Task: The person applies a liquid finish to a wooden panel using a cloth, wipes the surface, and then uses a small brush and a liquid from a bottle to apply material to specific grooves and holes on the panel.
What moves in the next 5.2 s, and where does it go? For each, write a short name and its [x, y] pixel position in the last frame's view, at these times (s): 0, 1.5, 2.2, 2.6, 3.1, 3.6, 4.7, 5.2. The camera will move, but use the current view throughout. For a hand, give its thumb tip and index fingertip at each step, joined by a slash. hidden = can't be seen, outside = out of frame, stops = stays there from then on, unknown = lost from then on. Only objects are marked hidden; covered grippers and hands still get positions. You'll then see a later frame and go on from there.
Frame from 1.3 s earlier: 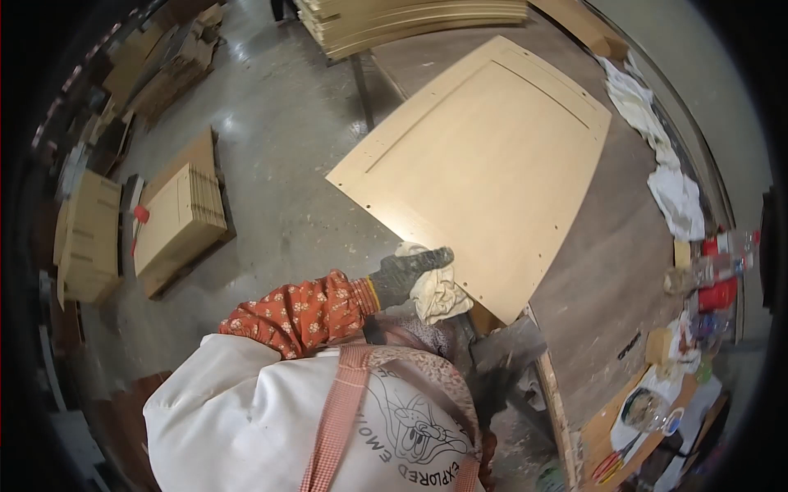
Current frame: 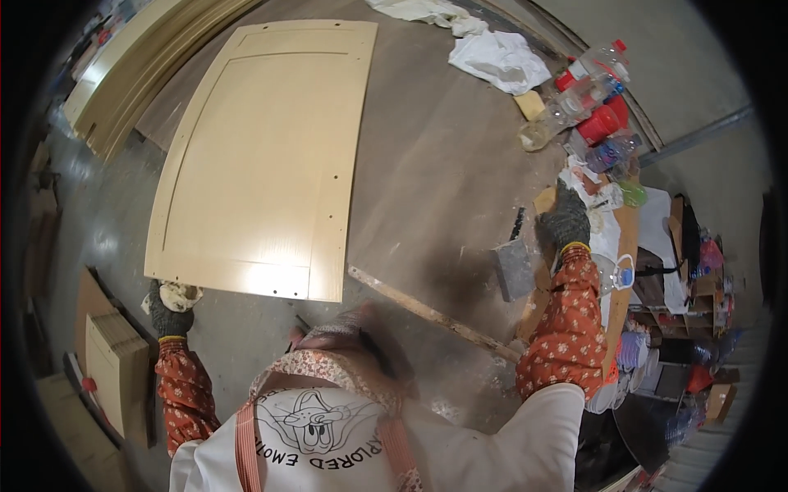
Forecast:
light wooden grooved panel: [271, 160] [252, 168] stops
cream wiping cloth: [175, 295] [289, 310] [293, 322] [322, 269] [164, 265] [204, 337] [167, 242] [355, 279]
tan sanding pad: [545, 202] [366, 318] [388, 313] [391, 262] [309, 279] [128, 286] [337, 273] [391, 245]
left hand: [172, 281]/[183, 276] [276, 299]/[277, 276] [284, 314]/[283, 291] [328, 304]/[336, 282] [155, 258]/[156, 253] [208, 336]/[199, 326] [174, 250]/[157, 241] [352, 308]/[349, 306]
right hand: [544, 212]/[560, 179] [356, 303]/[390, 301] [398, 299]/[418, 293] [411, 242]/[456, 222] [344, 260]/[388, 224] [156, 282]/[141, 257] [372, 260]/[411, 220] [407, 244]/[442, 209]

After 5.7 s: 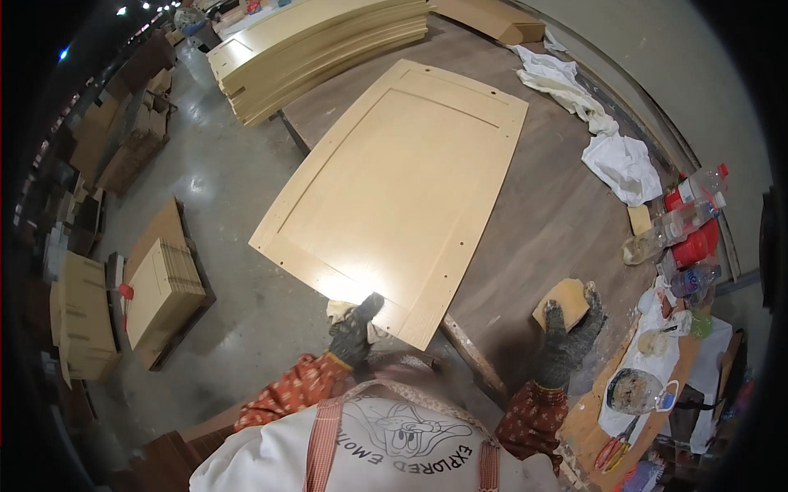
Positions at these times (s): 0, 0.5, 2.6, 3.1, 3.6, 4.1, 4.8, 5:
light wooden grooved panel: [398, 191] [362, 210] [450, 198] [444, 191] [435, 192] [431, 178] [432, 166] [432, 166]
cream wiping cloth: [348, 316] [207, 299] [364, 340] [405, 296] [369, 289] [332, 262] [478, 184] [561, 174]
tan sanding pad: [561, 304] [567, 270] [534, 348] [540, 340] [536, 362] [610, 354] [619, 357] [619, 357]
thin dark metal blade: [595, 327] [595, 327] [595, 327] [595, 327] [595, 327] [595, 327] [559, 307] [580, 310]
left hand: [363, 318]/[368, 313] [237, 310]/[238, 290] [377, 344]/[379, 337] [430, 306]/[421, 311] [391, 303]/[388, 306] [353, 276]/[344, 277] [520, 182]/[525, 155] [567, 230]/[592, 201]
right hand: [552, 304]/[587, 290] [564, 268]/[597, 252] [554, 358]/[546, 332] [538, 354]/[550, 338] [530, 361]/[567, 348] [609, 342]/[635, 325] [545, 341]/[556, 316] [554, 331]/[560, 322]

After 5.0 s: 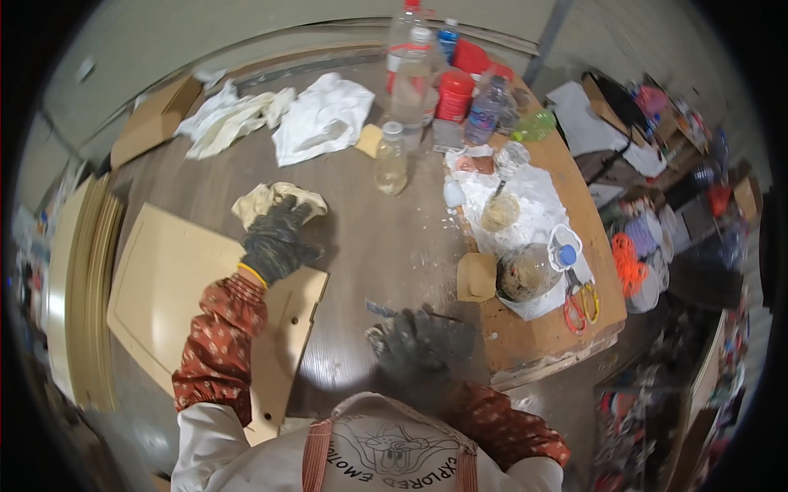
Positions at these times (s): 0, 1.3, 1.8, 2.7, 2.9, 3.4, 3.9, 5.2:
small white squeeze bottle: [452, 193] [358, 212] [244, 465] [264, 477] [267, 480] [276, 485] [280, 484] [251, 452]
thin dark metal blade: [379, 309] [368, 342] [358, 370] [323, 377] [273, 401] [270, 410] [266, 416] [262, 414]
left hand: [315, 247]/[308, 201] [376, 230]/[360, 210] [254, 461]/[244, 454] [279, 477]/[267, 466] [285, 480]/[268, 469] [288, 484]/[278, 474] [293, 483]/[280, 475] [266, 457]/[252, 443]
right hand: [371, 356]/[368, 344] [384, 380]/[377, 357] [385, 402]/[365, 385] [338, 379]/[327, 372] [290, 391]/[277, 388] [292, 393]/[264, 402] [291, 408]/[261, 405] [263, 406]/[266, 403]

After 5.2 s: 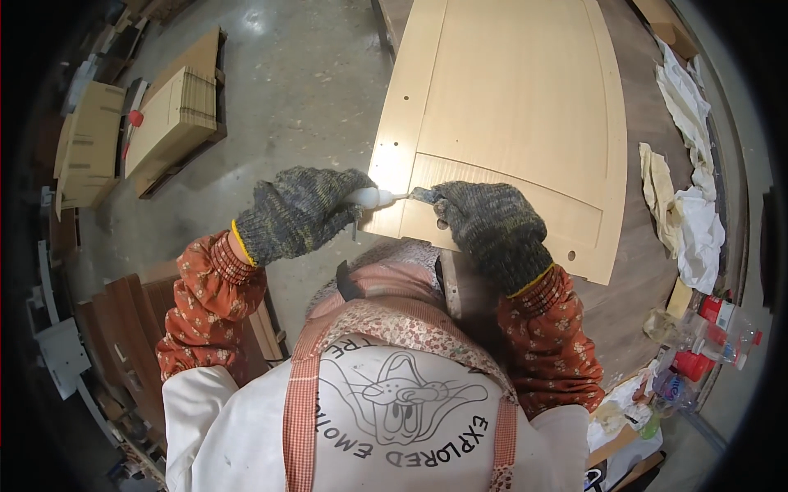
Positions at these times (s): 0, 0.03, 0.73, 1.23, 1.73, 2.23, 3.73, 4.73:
small white squeeze bottle: [371, 198] [372, 198] [385, 193] [401, 188] [399, 189] [397, 190] [350, 192] [376, 161]
left hand: [361, 216]/[375, 187] [362, 216]/[376, 188] [359, 200]/[377, 175] [360, 198]/[381, 172] [376, 197]/[400, 183] [359, 188]/[388, 167] [347, 214]/[341, 176] [385, 173]/[368, 148]
right hand: [447, 206]/[444, 203] [446, 205]/[442, 203] [469, 217]/[457, 194] [454, 232]/[447, 213] [462, 223]/[453, 208] [457, 219]/[453, 208] [458, 207]/[454, 191] [469, 219]/[431, 192]

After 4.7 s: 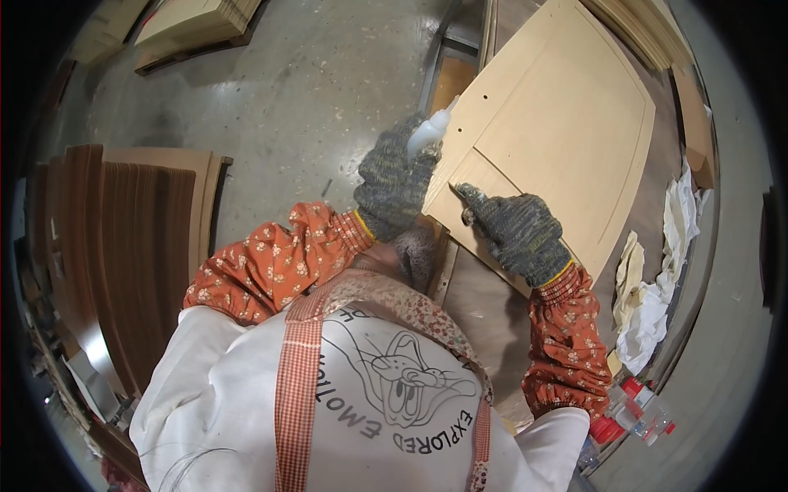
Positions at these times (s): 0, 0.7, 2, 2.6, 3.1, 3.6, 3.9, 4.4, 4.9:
small white squeeze bottle: [428, 133] [429, 138] [442, 138] [438, 136] [435, 137] [439, 135] [444, 142] [436, 140] [426, 142]
left hand: [433, 148]/[426, 118] [449, 156]/[448, 121] [436, 165]/[430, 135] [436, 158]/[427, 126] [435, 152]/[421, 123] [437, 163]/[428, 126] [437, 160]/[434, 129] [433, 156]/[420, 126] [426, 176]/[416, 139]
right hand: [482, 224]/[461, 185] [484, 220]/[465, 189] [473, 221]/[463, 210] [489, 197]/[477, 178] [494, 218]/[480, 185] [483, 215]/[469, 183] [478, 217]/[466, 188] [485, 220]/[464, 191] [473, 210]/[467, 197]

